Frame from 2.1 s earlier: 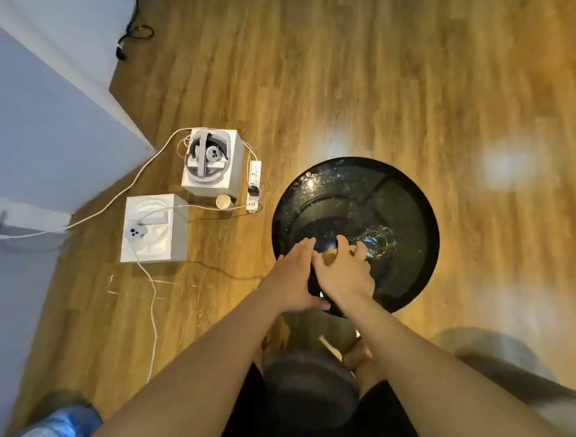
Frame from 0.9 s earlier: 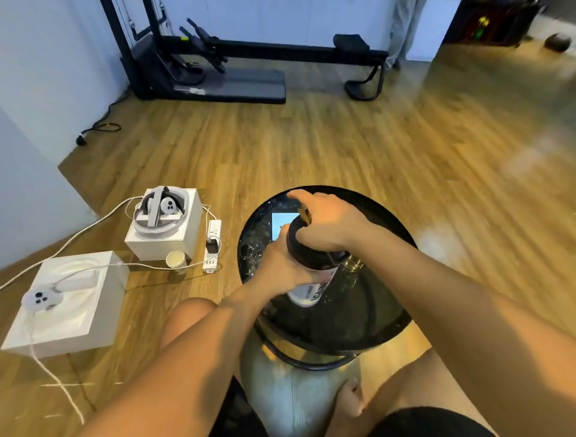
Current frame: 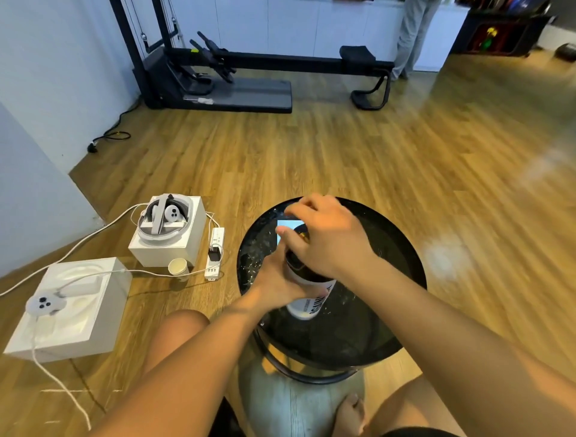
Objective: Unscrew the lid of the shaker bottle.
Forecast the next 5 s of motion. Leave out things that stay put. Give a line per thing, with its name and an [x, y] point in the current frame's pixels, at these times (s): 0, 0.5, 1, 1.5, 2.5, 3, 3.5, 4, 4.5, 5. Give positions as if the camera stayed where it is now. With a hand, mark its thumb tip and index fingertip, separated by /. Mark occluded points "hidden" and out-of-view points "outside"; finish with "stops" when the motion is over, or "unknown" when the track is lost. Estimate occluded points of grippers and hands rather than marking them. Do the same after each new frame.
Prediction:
left hand: [321, 293]/[306, 255] [325, 293]/[306, 252] [314, 292]/[303, 253] [315, 293]/[300, 256] [325, 292]/[306, 252] [327, 292]/[305, 243] [327, 291]/[308, 247] [325, 293]/[304, 254] [325, 294]/[305, 259] [327, 293]/[305, 251]
right hand: [278, 232]/[291, 225] [283, 231]/[303, 214] [275, 239]/[289, 230] [281, 241]/[285, 236] [289, 239]/[290, 207] [286, 226]/[305, 203] [281, 260]/[286, 232] [283, 263]/[284, 248] [278, 247]/[290, 236] [283, 238]/[301, 217]

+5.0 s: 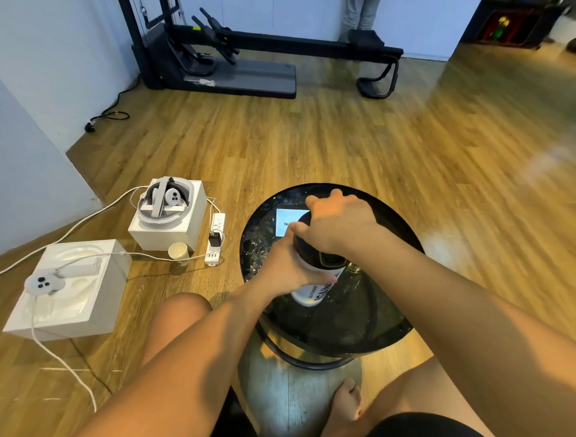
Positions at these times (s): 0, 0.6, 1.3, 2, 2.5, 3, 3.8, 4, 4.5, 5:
left hand: [334, 281]/[312, 238] [335, 283]/[314, 236] [337, 280]/[316, 238] [335, 280]/[313, 238] [337, 280]/[315, 235] [334, 284]/[315, 242] [339, 282]/[313, 224] [346, 279]/[306, 219] [344, 275]/[305, 222] [341, 277]/[308, 226]
right hand: [292, 224]/[310, 203] [281, 221]/[292, 206] [298, 216]/[307, 205] [296, 227]/[306, 213] [299, 214]/[313, 202] [287, 218]/[289, 209] [289, 230]/[304, 206] [292, 227]/[306, 212] [293, 231]/[298, 198] [306, 270]/[284, 213]

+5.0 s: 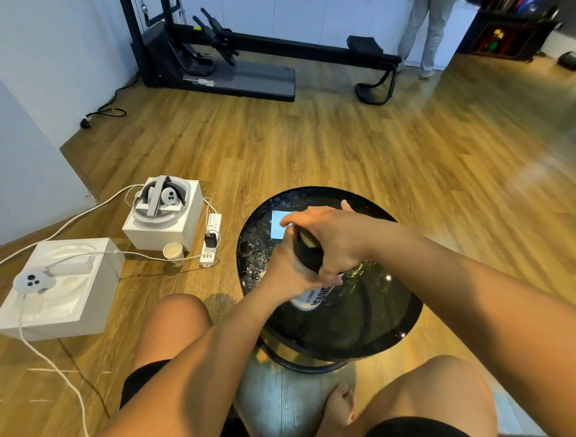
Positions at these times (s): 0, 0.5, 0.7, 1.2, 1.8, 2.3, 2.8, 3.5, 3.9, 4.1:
left hand: [339, 281]/[307, 229] [336, 282]/[312, 242] [338, 280]/[307, 230] [339, 280]/[310, 232] [339, 281]/[309, 233] [325, 283]/[308, 234] [332, 285]/[312, 241] [335, 283]/[310, 232] [334, 283]/[314, 243] [334, 283]/[313, 240]
right hand: [305, 273]/[284, 216] [281, 259]/[287, 252] [290, 213]/[307, 208] [293, 219]/[306, 214] [298, 212]/[312, 207] [269, 253]/[275, 254] [270, 234]/[294, 245] [265, 223]/[279, 229] [290, 234]/[295, 236] [273, 238]/[276, 241]

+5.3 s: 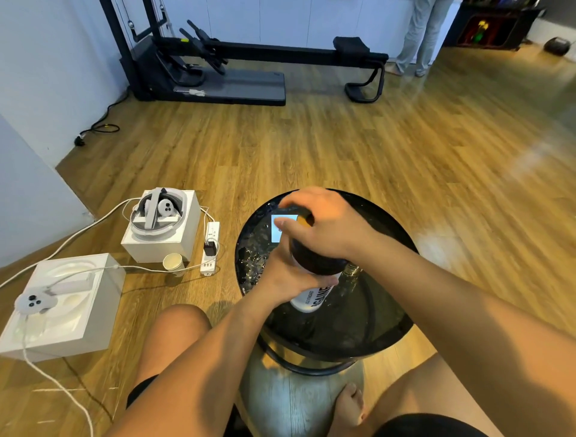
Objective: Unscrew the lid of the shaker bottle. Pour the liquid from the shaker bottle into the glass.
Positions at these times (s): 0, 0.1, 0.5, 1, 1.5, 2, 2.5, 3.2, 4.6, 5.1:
translucent shaker bottle: [311, 282] [312, 282] [312, 284] [312, 282] [312, 282] [312, 282] [313, 282] [312, 281] [329, 261] [329, 241]
black shaker lid with gold cap: [319, 245] [319, 245] [317, 247] [318, 246] [319, 246] [318, 245] [321, 244] [317, 245] [405, 290] [391, 288]
left hand: [335, 283]/[307, 237] [336, 282]/[306, 233] [332, 283]/[309, 240] [334, 282]/[312, 241] [334, 281]/[309, 243] [334, 282]/[308, 238] [335, 281]/[307, 233] [336, 282]/[307, 235] [353, 278]/[324, 219] [344, 267]/[347, 213]
right hand: [273, 218]/[279, 212] [284, 219]/[300, 212] [260, 232]/[276, 234] [263, 236]/[269, 226] [268, 223]/[287, 225] [281, 226]/[297, 217] [287, 211]/[305, 216] [291, 236]/[293, 223] [427, 275]/[398, 273] [409, 273]/[387, 274]

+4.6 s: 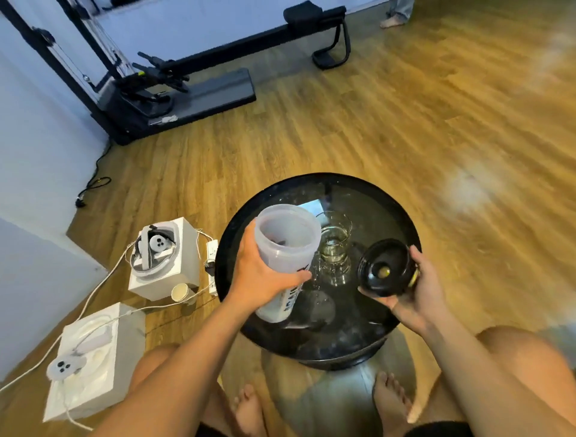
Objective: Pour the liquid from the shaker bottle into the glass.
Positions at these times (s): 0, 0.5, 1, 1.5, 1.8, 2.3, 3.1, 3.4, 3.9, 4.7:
translucent shaker bottle: [283, 265] [281, 242] [266, 236] [260, 234] [259, 235] [257, 233] stops
black shaker lid with gold cap: [387, 268] [374, 268] [368, 270] stops
left hand: [311, 278]/[268, 220] [307, 265]/[294, 206] [300, 263]/[296, 200] [293, 261]/[288, 198] [289, 262]/[284, 195] [289, 259]/[282, 192] [288, 257]/[283, 190] stops
right hand: [403, 246]/[378, 249] [387, 247]/[370, 253] [381, 248]/[368, 255] stops

